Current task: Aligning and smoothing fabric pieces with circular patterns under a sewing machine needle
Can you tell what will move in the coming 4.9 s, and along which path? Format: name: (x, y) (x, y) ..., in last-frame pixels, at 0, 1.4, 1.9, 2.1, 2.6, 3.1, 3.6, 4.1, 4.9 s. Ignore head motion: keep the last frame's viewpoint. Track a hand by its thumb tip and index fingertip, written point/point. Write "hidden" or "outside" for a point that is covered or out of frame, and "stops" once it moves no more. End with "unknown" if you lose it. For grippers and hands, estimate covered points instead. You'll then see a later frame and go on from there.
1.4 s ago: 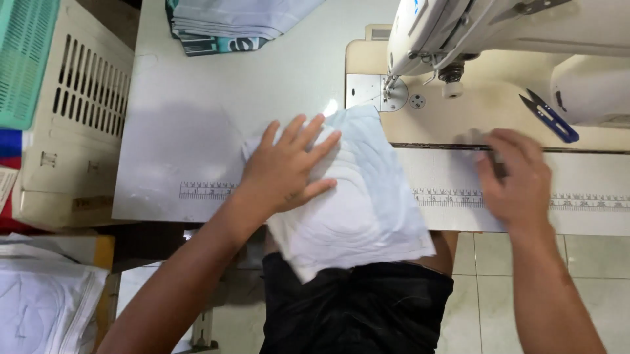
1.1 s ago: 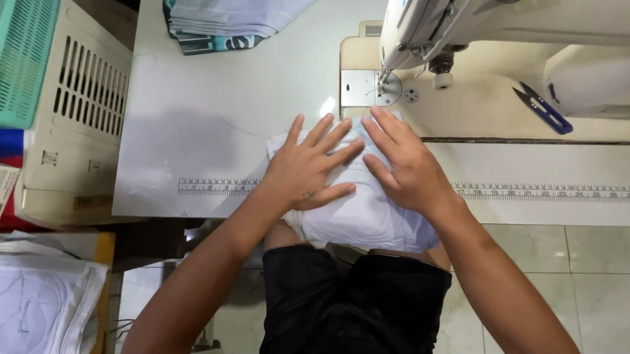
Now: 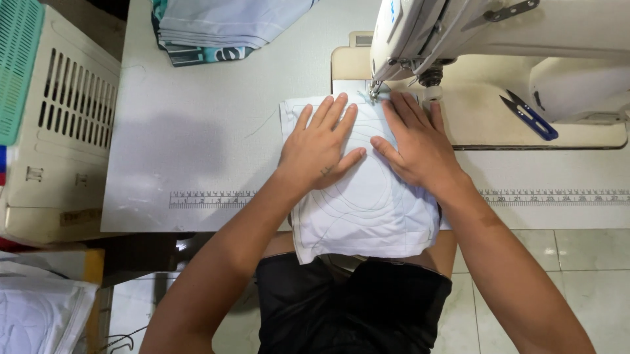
left hand: (366, 148)/(355, 107) (364, 154)/(353, 108) (365, 155)/(355, 109) (366, 153)/(355, 107) (367, 155)/(355, 109) (366, 149)/(353, 103) (374, 143)/(361, 100) (381, 138)/(353, 88) (379, 129)/(350, 81)

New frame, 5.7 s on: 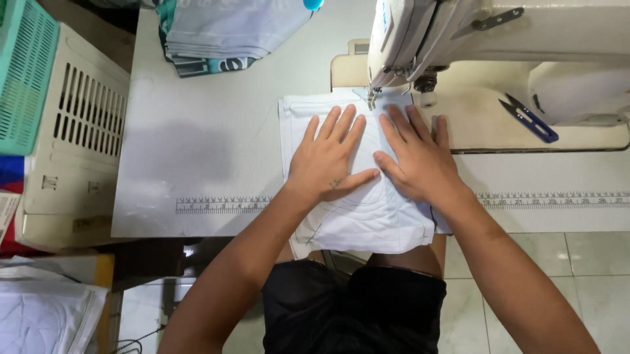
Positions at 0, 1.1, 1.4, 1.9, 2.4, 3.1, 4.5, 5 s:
white fabric square with circular stitching: (358, 170) (357, 152) (354, 129) (349, 104) (349, 91) (348, 90) (334, 51) (299, 141)
stack of gray and teal lettered fabric pieces: (230, 28) (230, 28) (230, 28) (230, 28) (230, 28) (230, 28) (230, 28) (191, 65)
left hand: (380, 170)/(363, 117) (380, 153)/(361, 95) (374, 136)/(357, 88) (368, 125)/(357, 83) (367, 127)/(358, 86) (368, 125)/(358, 85) (349, 70)/(331, 33) (339, 132)/(331, 96)
right hand: (376, 150)/(384, 116) (377, 140)/(388, 107) (377, 126)/(389, 96) (380, 115)/(393, 92) (375, 123)/(387, 94) (375, 124)/(387, 94) (458, 61)/(417, 66) (405, 86)/(414, 76)

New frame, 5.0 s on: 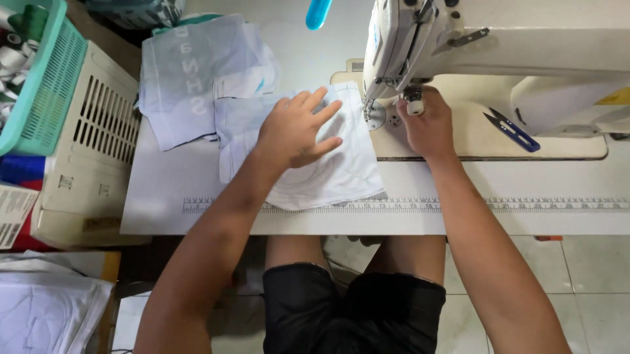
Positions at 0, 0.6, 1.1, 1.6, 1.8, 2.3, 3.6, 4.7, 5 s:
white fabric square with circular stitching: (300, 149) (355, 192) (370, 190) (372, 189) (367, 189) (370, 188) (367, 111) (363, 62) (362, 55)
left hand: (337, 141)/(329, 110) (363, 166)/(359, 129) (370, 158)/(350, 122) (371, 158)/(352, 121) (373, 176)/(360, 136) (374, 176)/(360, 136) (363, 90)/(353, 58) (367, 52)/(361, 25) (365, 81)/(370, 58)
right hand: (397, 102)/(405, 93) (370, 161)/(374, 133) (372, 148)/(377, 121) (374, 148)/(378, 119) (372, 163)/(376, 135) (372, 163)/(378, 136) (383, 102)/(385, 85) (379, 36)/(376, 15) (383, 62)/(383, 44)

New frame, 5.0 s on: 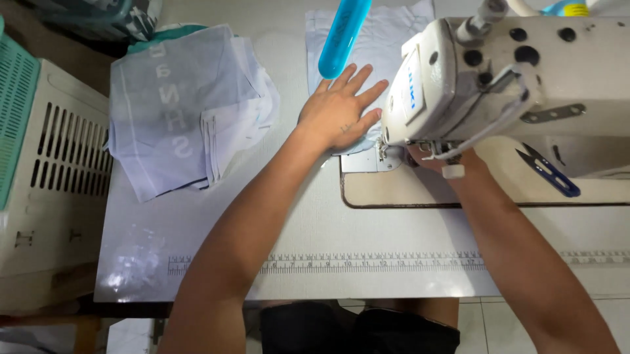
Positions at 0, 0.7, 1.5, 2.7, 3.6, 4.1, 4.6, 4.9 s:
white fabric square with circular stitching: (374, 77) (314, 149) (396, 259) (400, 232) (397, 229) (395, 193) (391, 153) (389, 121)
stack of gray and teal lettered fabric pieces: (190, 109) (178, 117) (185, 115) stops
left hand: (379, 111)/(383, 81) (336, 181)/(339, 142) (377, 229)/(376, 187) (381, 195)/(369, 150) (386, 218)/(361, 161) (381, 173)/(359, 125) (373, 127)/(359, 84) (370, 103)/(360, 65)
right hand: (397, 83)/(397, 61) (431, 132)/(433, 117) (382, 219)/(386, 182) (387, 185)/(394, 149) (387, 205)/(394, 164) (397, 165)/(396, 141) (397, 110)/(399, 97) (403, 104)/(410, 92)

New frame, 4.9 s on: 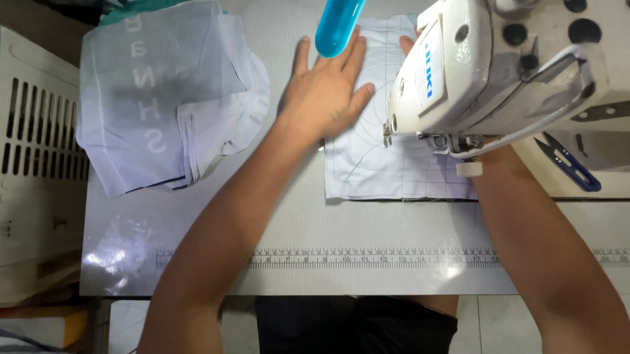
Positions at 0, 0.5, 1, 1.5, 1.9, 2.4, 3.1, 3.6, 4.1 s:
white fabric square with circular stitching: (394, 110) (379, 78) (380, 64) (322, 75) (312, 158) (302, 254) (342, 249) (357, 245) (355, 245)
stack of gray and teal lettered fabric pieces: (169, 96) (169, 96) (169, 96) (169, 96) (163, 110) stops
left hand: (373, 92)/(364, 47) (379, 105)/(371, 65) (379, 78)/(379, 44) (357, 96)/(343, 62) (328, 172)/(312, 177) (333, 214)/(303, 222) (381, 218)/(367, 170) stops
right hand: (409, 91)/(418, 77) (414, 122)/(416, 108) (420, 124)/(425, 120) (431, 129)/(440, 139) (409, 179)/(417, 149) (368, 223)/(372, 191) (381, 213)/(386, 175) (394, 205)/(401, 167) (386, 200)/(394, 162)

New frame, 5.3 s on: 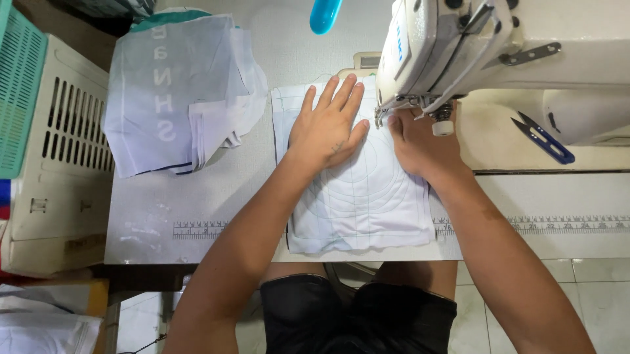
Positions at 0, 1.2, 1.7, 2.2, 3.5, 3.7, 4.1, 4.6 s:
white fabric square with circular stitching: (352, 164) (353, 88) (351, 58) (293, 111) (352, 214) (350, 210) (346, 206) (337, 207)
stack of gray and teal lettered fabric pieces: (181, 93) (181, 93) (181, 93) (168, 99) (174, 109) stops
left hand: (366, 120)/(360, 86) (366, 118)/(369, 74) (362, 90)/(362, 49) (330, 135)/(290, 96) (378, 201)/(370, 154) (374, 191)/(364, 146) (368, 187)/(358, 144) (359, 188)/(346, 145)
right hand: (393, 122)/(401, 113) (394, 151)/(397, 119) (414, 118)/(403, 116) (428, 98)/(429, 107) (387, 184)/(390, 152) (386, 177)/(393, 145) (384, 175)/(393, 142) (375, 175)/(382, 143)

